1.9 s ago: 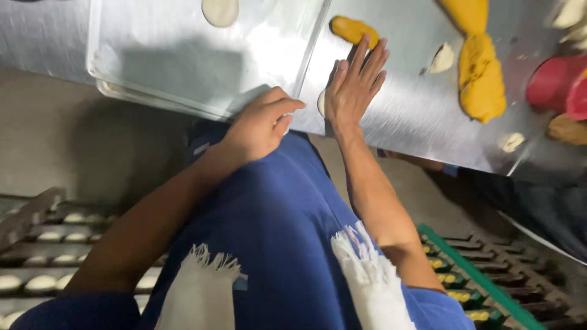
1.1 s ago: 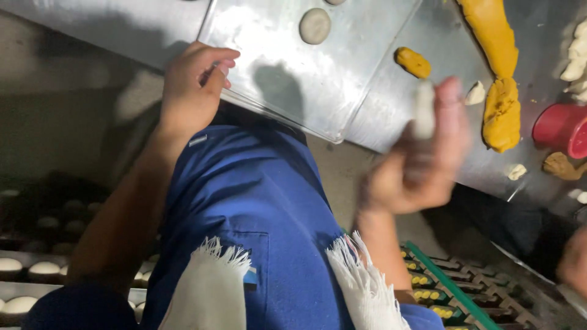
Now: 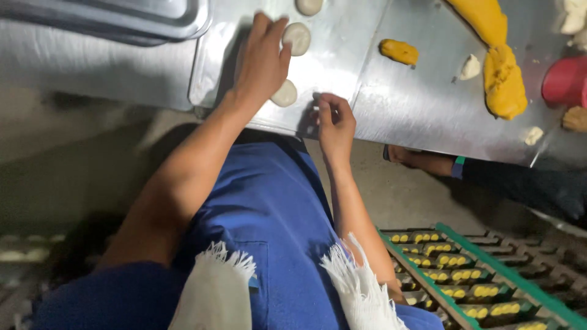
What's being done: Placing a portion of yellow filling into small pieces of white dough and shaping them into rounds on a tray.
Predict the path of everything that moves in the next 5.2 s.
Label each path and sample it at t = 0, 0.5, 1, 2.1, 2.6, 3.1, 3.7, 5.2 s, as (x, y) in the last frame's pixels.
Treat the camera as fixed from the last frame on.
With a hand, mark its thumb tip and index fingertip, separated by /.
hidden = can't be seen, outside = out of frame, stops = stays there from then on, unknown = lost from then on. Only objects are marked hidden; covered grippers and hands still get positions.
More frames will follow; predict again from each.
white dough round: (296, 39) (297, 43) (279, 54) stops
small white dough piece: (470, 67) (470, 67) (470, 67) (356, 133) (293, 111) (298, 105) (318, 104) (344, 124)
small yellow filling log: (399, 51) (399, 51) (399, 51) (399, 51) (379, 55) (379, 50) (384, 53) (382, 55)
pinch of yellow filling: hidden hidden hidden hidden hidden (402, 68) (403, 68) (345, 122)
left hand: (289, 48)/(287, 26) (292, 39)/(285, 33) (256, 74)/(259, 62) (363, 132)/(366, 117) (297, 107)/(294, 104) (301, 99)/(301, 95) (320, 102)/(322, 96) (343, 127)/(354, 101)
right hand: (321, 103)/(320, 99) (350, 132)/(345, 126) (460, 101)/(462, 99) (371, 124)/(366, 119) (387, 65)/(398, 53) (405, 72)/(409, 65) (395, 66)/(405, 65) (360, 127)/(368, 112)

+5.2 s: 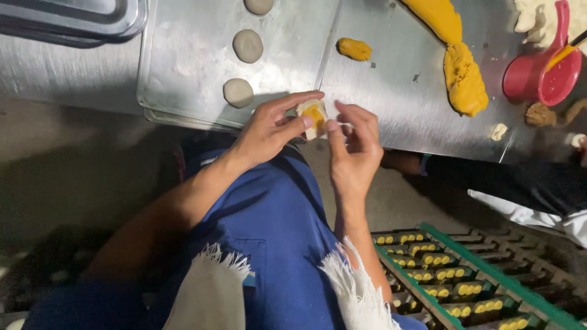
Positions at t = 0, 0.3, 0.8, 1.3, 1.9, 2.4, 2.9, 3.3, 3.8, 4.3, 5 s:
small white dough piece: (313, 118) (330, 128) (381, 134) (394, 131) (362, 114) (355, 113) (351, 112) (358, 113) (346, 112) (350, 114) (330, 101)
pinch of yellow filling: (313, 116) (330, 126) (382, 131) hidden hidden hidden hidden hidden hidden hidden hidden
left hand: (310, 120)/(320, 93) (332, 127)/(345, 105) (378, 136)/(378, 107) (389, 133)/(391, 120) (360, 123)/(365, 116) (354, 116)/(355, 112) (347, 114)/(350, 107) (353, 117)/(353, 116) (336, 119)/(338, 110) (345, 123)/(344, 111) (317, 88)/(318, 84)
right hand: (327, 119)/(334, 104) (338, 125)/(343, 116) (378, 142)/(391, 128) (397, 139)/(407, 124) (363, 117)/(367, 112) (359, 115)/(365, 113) (355, 118)/(357, 112) (361, 122)/(362, 117) (360, 80)/(373, 56) (394, 95)/(381, 95) (344, 113)/(355, 80)

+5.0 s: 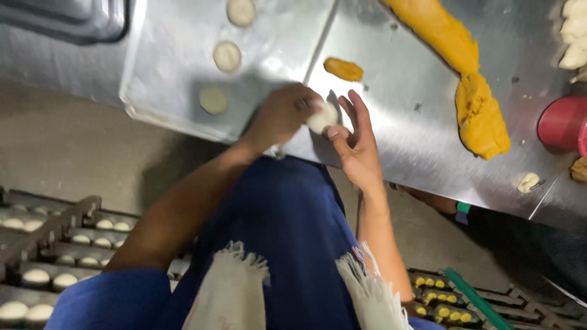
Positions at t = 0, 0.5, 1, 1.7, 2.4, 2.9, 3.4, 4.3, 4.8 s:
lumpy white dough clump: hidden hidden hidden (585, 50) (583, 22) outside outside (395, 77) (404, 81)
right hand: (331, 131)/(348, 97) (357, 158)/(362, 144) (377, 166)/(381, 153) (536, 104)/(555, 92) (563, 35)/outside outside outside (390, 103)/(411, 97) (418, 113)/(428, 104)

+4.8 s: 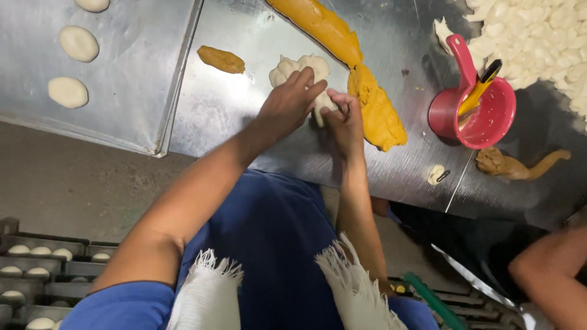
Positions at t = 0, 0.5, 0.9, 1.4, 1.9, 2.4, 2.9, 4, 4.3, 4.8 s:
small yellow filling log: (221, 60) (221, 60) (221, 60) (221, 60) (221, 60) (221, 60) (221, 60) (232, 57) (222, 44) (217, 65)
small white dough piece: (323, 106) (324, 110) (340, 124) (339, 122) (533, 200) (257, 110) (226, 142) (131, 135) (127, 125) (176, 121)
left hand: (312, 105)/(320, 90) (309, 97)/(313, 89) (311, 90)/(313, 84) (327, 114)/(333, 108) (327, 105)/(351, 86) (255, 117)/(262, 98) (214, 137)/(223, 130) (118, 131)/(138, 125) (116, 126)/(138, 118) (165, 114)/(187, 113)
right hand: (324, 108)/(333, 97) (325, 114)/(334, 109) (341, 121)/(341, 118) (338, 115)/(336, 110) (492, 194)/(523, 180) (294, 133)/(312, 102) (225, 147)/(231, 137) (244, 67)/(244, 59) (245, 64)/(247, 62) (195, 139)/(195, 116)

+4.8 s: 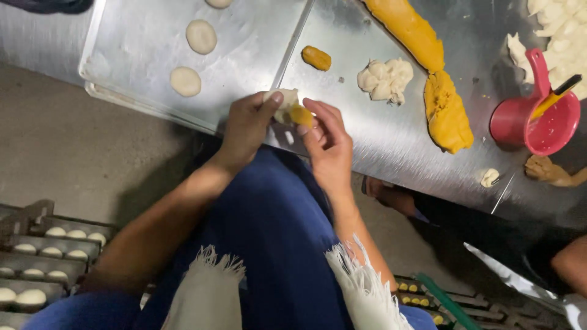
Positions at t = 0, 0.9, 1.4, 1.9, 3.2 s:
small white dough piece: (283, 105) (305, 123) (323, 131) (340, 126) (322, 114)
pinch of yellow filling: (301, 116) (308, 128) hidden hidden hidden
left hand: (279, 96)/(291, 97) (305, 120)/(317, 107) (317, 128)/(322, 103) (329, 131)/(340, 111) (320, 113)/(320, 111)
right hand: (305, 123)/(311, 102) (314, 124)/(324, 114) (322, 135)/(331, 123) (341, 130)/(352, 117) (329, 125)/(331, 113)

